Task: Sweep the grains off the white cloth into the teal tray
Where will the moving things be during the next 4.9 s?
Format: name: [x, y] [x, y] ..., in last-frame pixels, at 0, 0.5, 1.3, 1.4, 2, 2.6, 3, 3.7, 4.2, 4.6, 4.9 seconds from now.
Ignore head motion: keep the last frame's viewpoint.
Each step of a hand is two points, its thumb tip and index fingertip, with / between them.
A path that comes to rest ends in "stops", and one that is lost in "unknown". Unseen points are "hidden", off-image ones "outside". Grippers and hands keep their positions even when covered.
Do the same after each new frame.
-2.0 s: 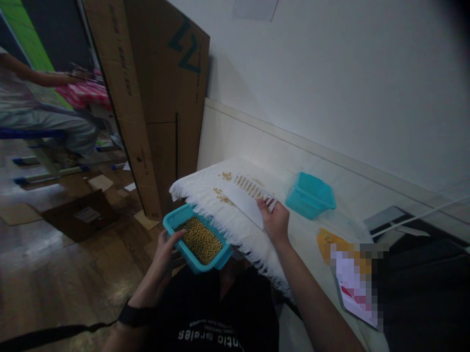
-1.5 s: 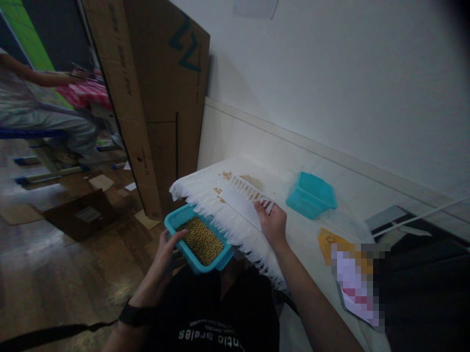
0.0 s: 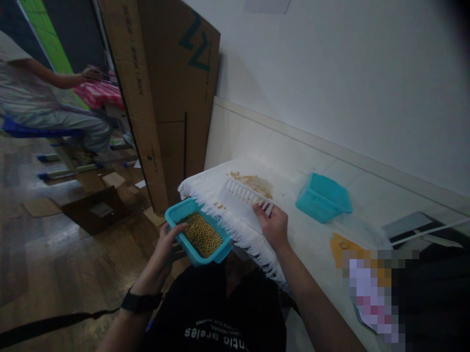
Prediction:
teal plastic tray of yellow beans: [199, 233] [201, 235] [216, 247] [215, 247] [216, 247] [216, 247] [216, 247] [217, 248] [215, 246] stops
white slotted plastic scraper: [246, 203] [257, 201] [278, 210] [278, 210] [281, 214] [287, 217] [283, 216] [282, 218] [277, 219] [271, 222] [264, 223]
left hand: [187, 222]/[178, 221] [188, 225]/[181, 223] [206, 232]/[199, 229] stops
right hand: [252, 203]/[256, 214] [266, 200]/[268, 209] [288, 211]/[288, 221] [290, 211]/[290, 221] [292, 215]/[295, 229] [301, 214]/[305, 227] [297, 214]/[302, 228] [293, 217]/[298, 230] [285, 218]/[291, 232] [278, 225]/[279, 236] [270, 226]/[268, 230]

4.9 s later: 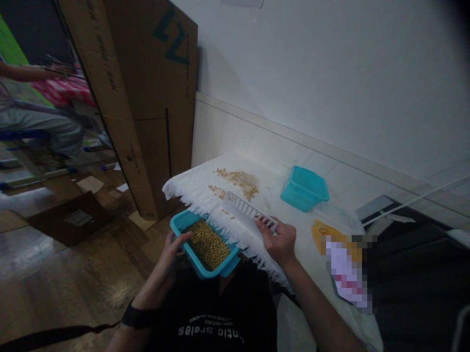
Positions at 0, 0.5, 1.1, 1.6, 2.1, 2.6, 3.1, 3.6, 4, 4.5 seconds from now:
white slotted plastic scraper: [250, 217] [243, 223] [262, 218] [251, 212] [249, 213] [240, 221] [268, 217] [268, 215] [262, 217] [256, 213]
right hand: [255, 219]/[254, 223] [254, 227]/[250, 227] [269, 223]/[267, 230] [258, 216]/[257, 224] [257, 218]/[256, 225] [249, 224]/[246, 228] [275, 219]/[276, 226] [276, 220]/[275, 228] [270, 219]/[269, 226] [262, 215]/[262, 220]

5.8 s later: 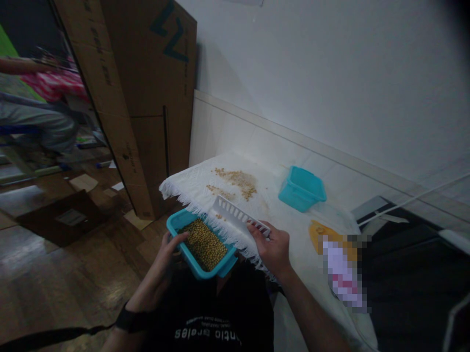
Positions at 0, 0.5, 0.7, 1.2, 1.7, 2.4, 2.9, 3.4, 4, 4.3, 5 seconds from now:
white slotted plastic scraper: [239, 223] [256, 224] [251, 231] [256, 220] [283, 220] [257, 200] [249, 188] [240, 191] [233, 194] [233, 194] [264, 213]
right hand: [249, 225]/[244, 224] [263, 226]/[262, 234] [257, 233]/[255, 242] [264, 219]/[259, 228] [291, 217]/[286, 228] [260, 199]/[258, 206] [253, 189]/[254, 194] [245, 196]/[244, 195] [239, 199]/[235, 195] [241, 198]/[238, 195] [271, 217]/[267, 213]

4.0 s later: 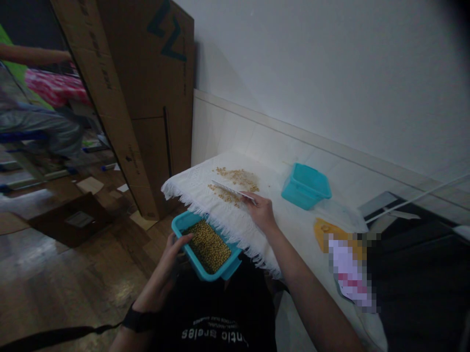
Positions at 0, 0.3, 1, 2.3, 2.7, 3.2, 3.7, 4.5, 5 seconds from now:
white slotted plastic scraper: [234, 193] [235, 194] [267, 212] [268, 218] [270, 217] [261, 219] [254, 218] [263, 215] [260, 217]
right hand: [241, 198]/[237, 194] [242, 197]/[239, 194] [273, 216]/[270, 212] [277, 220]/[277, 225] [279, 219]/[278, 223] [270, 221]/[269, 223] [264, 222]/[262, 221] [271, 219]/[269, 221] [268, 220]/[266, 222]

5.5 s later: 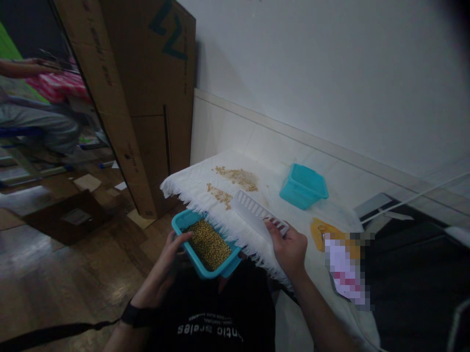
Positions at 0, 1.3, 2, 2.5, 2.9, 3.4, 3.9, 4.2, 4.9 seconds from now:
white slotted plastic scraper: [259, 216] [265, 212] [259, 214] [252, 209] [247, 211] [244, 217] [249, 210] [243, 205] [239, 203]
right hand: [266, 219]/[265, 223] [271, 215]/[271, 219] [266, 219]/[264, 221] [259, 213]/[258, 216] [254, 215]/[254, 218] [253, 221]/[250, 221] [257, 215]/[255, 218] [250, 209]/[250, 211] [245, 205]/[245, 208]

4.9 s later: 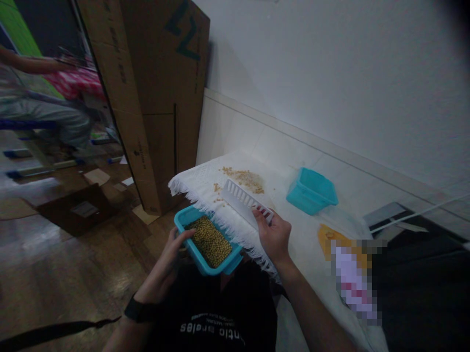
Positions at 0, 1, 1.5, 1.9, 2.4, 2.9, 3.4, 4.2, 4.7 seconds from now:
teal plastic tray of yellow beans: [209, 240] [196, 230] [198, 230] [196, 229] [190, 227] [183, 222] [188, 224] stops
white slotted plastic scraper: [247, 204] [239, 201] [234, 202] [234, 197] [228, 182] [221, 182] [230, 191] stops
left hand: [196, 228]/[189, 226] [185, 221]/[177, 218] [186, 218]/[178, 216] [184, 217]/[176, 215] [177, 217]/[170, 216] [172, 212]/[165, 211] [175, 212]/[169, 212] stops
right hand: [253, 207]/[252, 210] [244, 205]/[243, 211] [239, 207]/[238, 212] [239, 202]/[239, 208] [233, 182]/[231, 191] [224, 183]/[224, 191] [233, 193]/[236, 202] [238, 199]/[239, 205] [235, 195]/[237, 203]

